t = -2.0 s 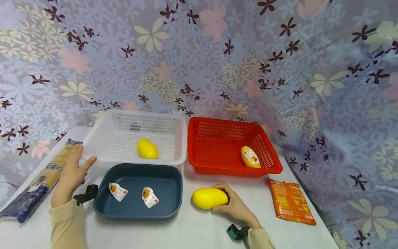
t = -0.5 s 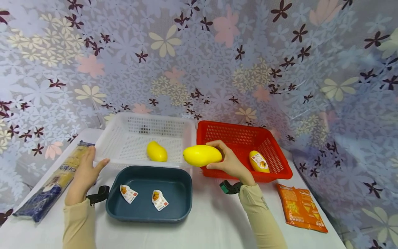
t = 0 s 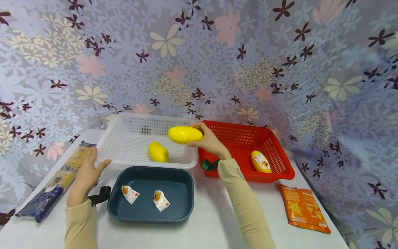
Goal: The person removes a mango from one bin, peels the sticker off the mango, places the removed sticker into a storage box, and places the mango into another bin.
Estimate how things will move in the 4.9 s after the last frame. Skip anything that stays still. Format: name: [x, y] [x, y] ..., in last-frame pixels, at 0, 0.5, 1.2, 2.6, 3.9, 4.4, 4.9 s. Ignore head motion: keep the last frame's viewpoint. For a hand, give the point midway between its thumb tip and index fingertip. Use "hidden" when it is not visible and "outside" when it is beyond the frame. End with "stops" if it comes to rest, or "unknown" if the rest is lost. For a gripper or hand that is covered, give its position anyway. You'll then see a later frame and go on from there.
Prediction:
yellow mango: [185, 135] [171, 131] [166, 138] [170, 149] stops
right hand: [194, 136] [180, 132] [176, 138] [191, 156] [285, 165] [286, 167] [286, 168]

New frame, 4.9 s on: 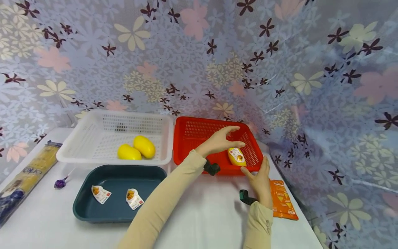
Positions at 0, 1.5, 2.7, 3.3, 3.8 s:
yellow mango: [236, 157] [238, 158] [232, 139] [204, 180] [195, 202]
white and orange sticker: [237, 155] [240, 156] [233, 140] [205, 182] [197, 202]
left hand: [246, 136] [246, 151] [233, 132] [208, 170] [204, 189]
right hand: [259, 161] [258, 162] [257, 161] [257, 155] [224, 155]

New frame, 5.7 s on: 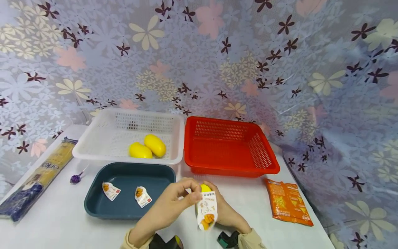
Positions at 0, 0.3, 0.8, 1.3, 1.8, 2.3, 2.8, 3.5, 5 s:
yellow mango: [206, 204] [206, 204] [205, 204] [205, 204] [206, 204] [206, 204] [206, 205] [205, 205] [162, 128]
white and orange sticker: [207, 211] [168, 183] [157, 202] stops
left hand: [207, 194] [167, 176] [159, 195] [165, 199] [164, 184] [116, 152] [80, 146] [92, 148] [94, 148]
right hand: [208, 200] [207, 198] [208, 197] [207, 197] [208, 196] [207, 197] [207, 197] [206, 197] [164, 120]

